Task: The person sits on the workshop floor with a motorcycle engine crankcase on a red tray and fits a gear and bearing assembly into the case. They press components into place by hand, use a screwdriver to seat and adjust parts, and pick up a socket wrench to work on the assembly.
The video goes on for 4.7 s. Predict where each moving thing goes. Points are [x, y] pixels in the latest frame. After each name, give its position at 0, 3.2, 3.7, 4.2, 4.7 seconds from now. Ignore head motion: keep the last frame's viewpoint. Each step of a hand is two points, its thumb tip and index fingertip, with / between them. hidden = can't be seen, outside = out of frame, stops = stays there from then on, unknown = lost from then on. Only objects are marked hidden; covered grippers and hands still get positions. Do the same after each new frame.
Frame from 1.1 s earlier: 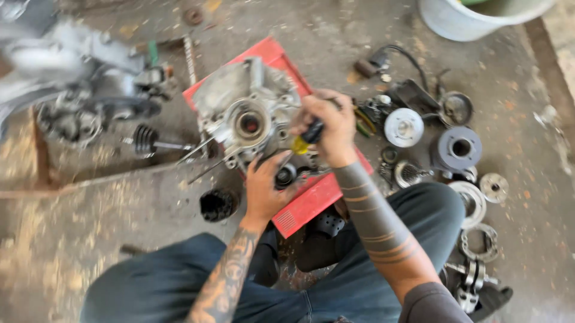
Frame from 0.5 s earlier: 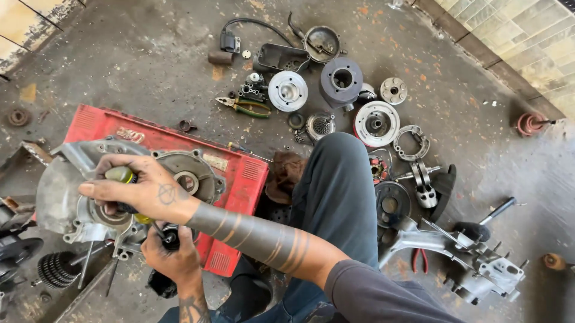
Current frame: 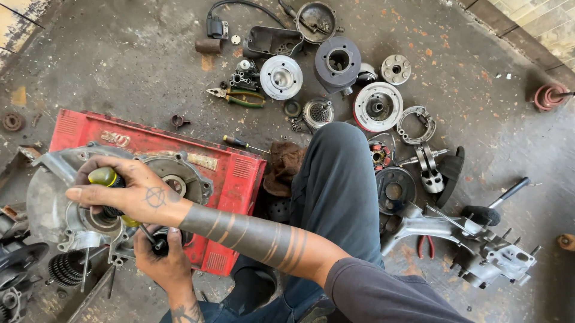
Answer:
steel T-handle socket wrench: hidden [281, 198] [305, 160] [349, 92] outside
left hand: [174, 231]/[165, 225] outside outside outside outside
right hand: [80, 196]/[79, 189] [297, 205]/[295, 196] [289, 190]/[298, 182] [389, 104]/[389, 109] outside

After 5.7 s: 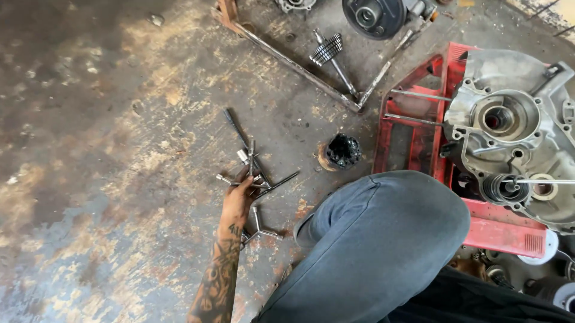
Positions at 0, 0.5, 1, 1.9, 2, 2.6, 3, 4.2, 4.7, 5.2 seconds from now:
yellow and black screwdriver: [550, 181] [550, 181] [550, 181] outside outside outside outside outside outside outside
toothed quadrant gear with coil spring: [505, 188] [505, 188] [505, 188] [505, 188] [505, 188] [488, 164] [486, 162] [492, 163] stops
steel T-handle socket wrench: [252, 163] [275, 144] [292, 126] stops
left hand: [251, 179]/[247, 167] [276, 154]/[271, 151] [273, 161]/[270, 149] [496, 207]/[511, 159] [500, 200]/[505, 158] [502, 187]/[501, 154] [502, 186]/[499, 151] [506, 176]/[505, 151] [493, 179]/[508, 153] [497, 178]/[506, 150]

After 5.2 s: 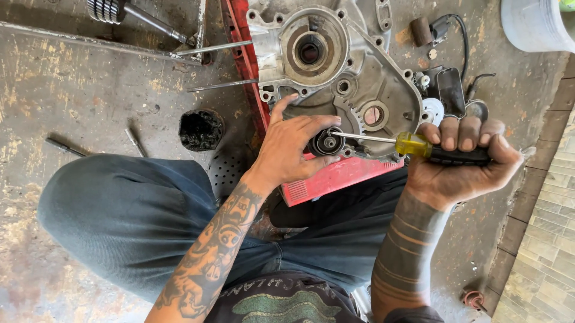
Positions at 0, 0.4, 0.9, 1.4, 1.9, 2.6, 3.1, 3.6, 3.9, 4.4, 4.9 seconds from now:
yellow and black screwdriver: [412, 144] [407, 126] [407, 129] [447, 195] [352, 209] [335, 183] [341, 192] stops
toothed quadrant gear with coil spring: [329, 141] [326, 145] [327, 144] [329, 143] [339, 147] [330, 147] [333, 146] [339, 148] [343, 149] stops
left hand: [335, 161]/[336, 122] [338, 162]/[332, 126] [333, 161]/[331, 128] [335, 163]/[339, 122] [326, 175]/[333, 121] [331, 169]/[346, 128] [331, 171]/[341, 123] [326, 176]/[342, 126] [311, 169]/[343, 122] [330, 161]/[354, 127] [342, 165]/[349, 126]
right hand: [501, 139]/[488, 142] [503, 112]/[486, 121] [502, 105]/[487, 117] [475, 216]/[481, 204] [313, 230]/[317, 224] [292, 207]/[305, 186] [320, 210]/[341, 188] [328, 176]/[370, 130] [315, 160]/[361, 142] [321, 154]/[365, 142] [324, 150]/[361, 136]

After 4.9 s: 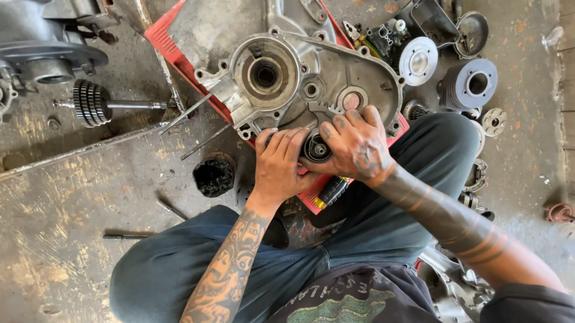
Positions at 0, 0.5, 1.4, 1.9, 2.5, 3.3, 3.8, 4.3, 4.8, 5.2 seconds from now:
toothed quadrant gear with coil spring: [318, 148] [312, 151] [306, 152] [320, 148] [326, 145] [326, 146] [322, 147] [313, 152] [306, 151] [314, 161]
left hand: [324, 164]/[309, 129] [306, 161]/[305, 127] [314, 159]/[302, 135] [312, 160]/[304, 132] [312, 155]/[315, 129] [317, 160]/[322, 123] [318, 169]/[314, 128] [303, 171]/[301, 134] [297, 158]/[292, 135] [301, 170]/[302, 144]
right hand: [301, 158]/[328, 130] [297, 152]/[317, 133] [280, 140]/[303, 132] [297, 169]/[344, 137] [308, 146]/[340, 129] [311, 139]/[340, 137] [306, 138]/[331, 132] [299, 154]/[323, 135] [287, 159]/[314, 130] [321, 194]/[330, 139]

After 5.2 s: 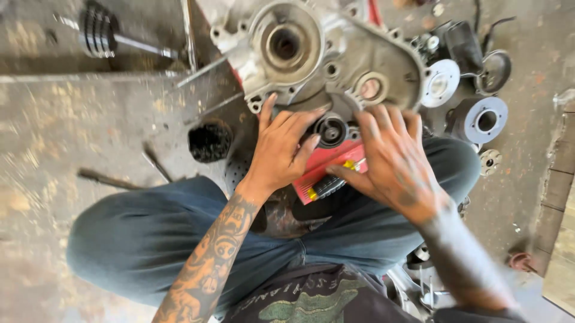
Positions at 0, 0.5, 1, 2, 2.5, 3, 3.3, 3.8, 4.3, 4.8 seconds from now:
aluminium crankcase half: [314, 52] [314, 52] [314, 52] [314, 52] [314, 52] [314, 52] [314, 52] [328, 61] [309, 80] [291, 95]
toothed quadrant gear with coil spring: [331, 131] [331, 145] [326, 132] [333, 129] [350, 140] stops
left hand: [315, 137]/[323, 110] [326, 165]/[340, 119] [323, 151]/[327, 110] [335, 152]/[330, 90] [271, 146]/[260, 118] [251, 131]/[231, 106] [231, 109]/[203, 84] [229, 87]/[209, 82] [232, 139]/[225, 143] [242, 173]/[234, 168]
right hand: [330, 168]/[355, 110] [393, 198]/[401, 182] [384, 195]/[387, 181] [361, 153]/[384, 110] [373, 152]/[396, 116] [389, 172]/[412, 157] [411, 132]/[418, 110] [400, 104]/[407, 86] [409, 65]/[406, 48] [390, 54]/[379, 40]

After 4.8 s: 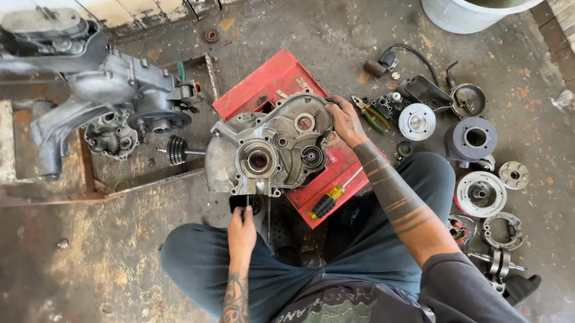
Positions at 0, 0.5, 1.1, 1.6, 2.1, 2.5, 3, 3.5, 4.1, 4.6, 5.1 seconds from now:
toothed quadrant gear with coil spring: [312, 156] [312, 156] [312, 156] [312, 156] [312, 156] [312, 156] [312, 156] [312, 156] [312, 156] [312, 156] [297, 162]
left hand: [248, 208]/[246, 210] [247, 198]/[228, 199] [271, 192]/[255, 171] [245, 205]/[235, 193] [244, 204]/[236, 195] [245, 204]/[238, 195] [244, 205]/[238, 197] [245, 205]/[239, 198] [245, 204]/[238, 196] [285, 181]/[275, 150] [303, 179]/[297, 148]
right hand: [327, 108]/[321, 103] [342, 148]/[356, 125] [326, 209]/[332, 192] [326, 206]/[325, 190] [329, 208]/[327, 195] [327, 208]/[326, 196] [326, 207]/[326, 196] [325, 207]/[324, 196] [325, 205]/[324, 196] [305, 211]/[316, 195] [304, 212]/[312, 195]

